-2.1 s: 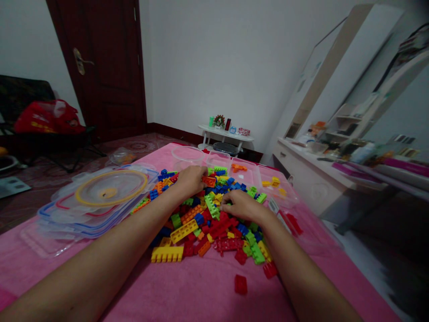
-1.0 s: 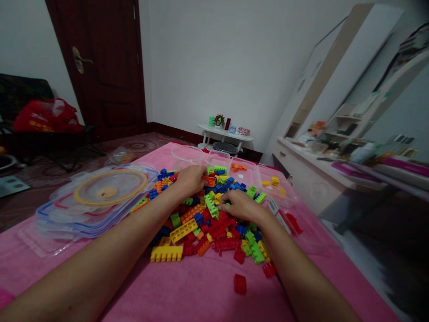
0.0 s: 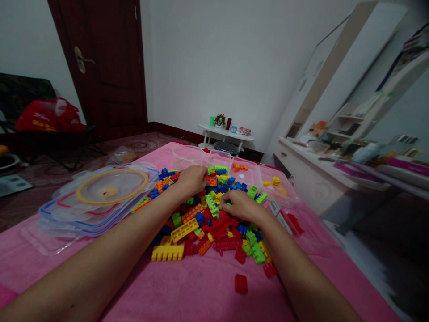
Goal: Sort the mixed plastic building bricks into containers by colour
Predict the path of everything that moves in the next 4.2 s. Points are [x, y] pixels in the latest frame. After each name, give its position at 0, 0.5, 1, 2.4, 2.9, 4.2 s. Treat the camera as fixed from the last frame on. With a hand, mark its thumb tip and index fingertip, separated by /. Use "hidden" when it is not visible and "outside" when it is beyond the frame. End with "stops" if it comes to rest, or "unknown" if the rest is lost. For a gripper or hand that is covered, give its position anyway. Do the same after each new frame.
right hand: [221, 206]/[223, 210] [220, 206]/[222, 209] [221, 205]/[223, 210] [221, 205]/[224, 210] [221, 205]/[224, 210] [241, 182]/[239, 183]

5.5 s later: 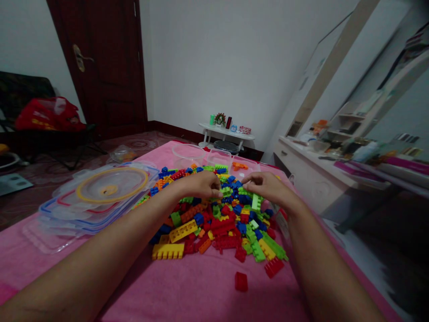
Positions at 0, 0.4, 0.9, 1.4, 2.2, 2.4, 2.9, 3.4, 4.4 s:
small bunch of green bricks: hidden [228, 184] [247, 166] hidden hidden hidden [244, 171] stops
left hand: [220, 197]/[215, 197] [228, 185]/[216, 191] [210, 179]/[211, 174] [209, 179]/[211, 176] [200, 169]/[201, 166] [202, 173]/[202, 168] [203, 174]/[205, 171] stops
right hand: [244, 187]/[241, 186] [230, 189]/[227, 182] [246, 161]/[248, 162] [224, 159]/[224, 157] [212, 167]/[214, 177] [218, 159]/[219, 168] [212, 181]/[213, 170] [223, 183]/[221, 178] [234, 169]/[237, 164]

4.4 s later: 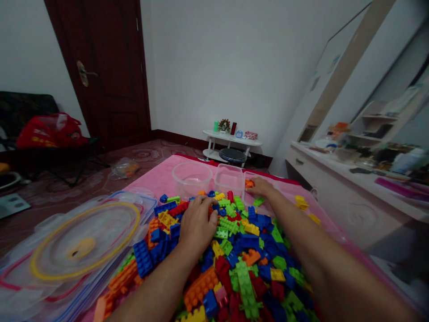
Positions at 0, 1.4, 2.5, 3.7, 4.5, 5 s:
small bunch of orange bricks: [249, 184] [257, 202] [263, 184] [283, 186] [363, 319] [363, 319]
small bunch of red bricks: [348, 282] [348, 282] [348, 282] [348, 282] [348, 282] [326, 258]
right hand: [247, 189]/[250, 182] [273, 213]/[269, 211] [260, 188]/[258, 184] [277, 179]/[278, 186] [372, 306]/[372, 307] [324, 269]/[331, 258]

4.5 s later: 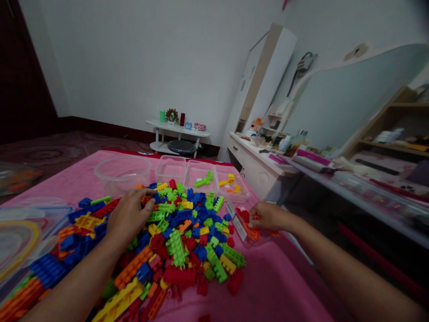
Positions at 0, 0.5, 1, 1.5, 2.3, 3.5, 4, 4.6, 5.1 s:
small bunch of red bricks: [243, 216] [238, 209] [243, 204] [230, 198] [208, 189] [171, 169] stops
clear plastic container with white label: [252, 226] [252, 226] [250, 223] [249, 222] [222, 225] [222, 225] [222, 225] [243, 223] [241, 230]
right hand: [253, 226]/[254, 226] [236, 216]/[241, 209] [238, 213]/[241, 207] [243, 209]/[246, 208] [209, 195]/[210, 189] [184, 189]/[192, 189] [214, 166]/[215, 170] [241, 227]/[239, 227] [196, 202]/[199, 200]

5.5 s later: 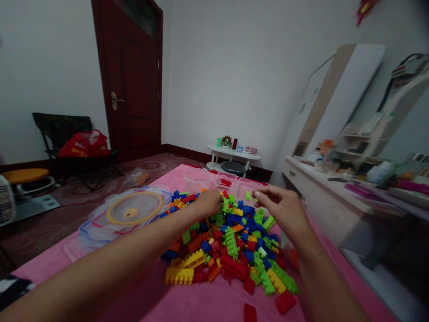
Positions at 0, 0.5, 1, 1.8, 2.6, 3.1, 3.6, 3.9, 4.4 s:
small bunch of blue bricks: hidden [239, 208] [237, 204] [230, 197] [214, 171] [207, 169] [198, 183] stops
long light green brick: [231, 241] [231, 241] [231, 241] [231, 241] [231, 241] [231, 241] [231, 241] [231, 241] [229, 250]
left hand: [222, 206]/[225, 206] [240, 214]/[238, 212] [238, 196]/[243, 200] [234, 189]/[236, 191] [214, 163]/[216, 165] [213, 169]/[211, 164] [249, 224]/[256, 214] [244, 229]/[248, 219] [231, 252]/[237, 249]
right hand: [255, 193]/[253, 195] [259, 197]/[256, 197] [249, 216]/[243, 208] [242, 198]/[243, 193] [215, 210]/[210, 215] [215, 209]/[213, 211] [262, 215]/[253, 208] [261, 223]/[253, 217] [256, 218]/[253, 212]

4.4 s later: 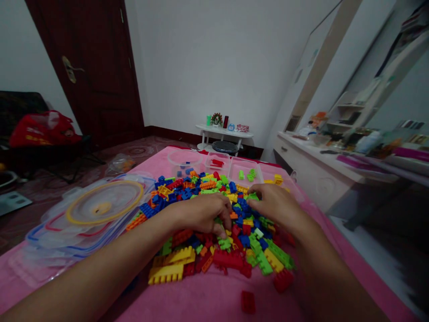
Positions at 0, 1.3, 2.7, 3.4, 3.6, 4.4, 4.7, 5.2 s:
orange studded brick piece: hidden hidden hidden hidden hidden [211, 185] [207, 176] [213, 170]
pile of mixed coloured bricks: [209, 225] [209, 225] [207, 220] [216, 219] [209, 222] stops
left hand: [225, 240]/[232, 235] [184, 133]/[193, 142] [157, 110]/[170, 125] [177, 133]/[183, 144] [191, 155]/[196, 164] [206, 190]/[211, 184] [206, 182]/[206, 180] [215, 176]/[215, 166]
right hand: [251, 199]/[248, 192] [240, 166]/[248, 155] [160, 224]/[157, 219] [170, 207]/[179, 203] [201, 198]/[203, 195] [234, 235]/[235, 222] [234, 226]/[225, 222] [228, 200]/[229, 191]

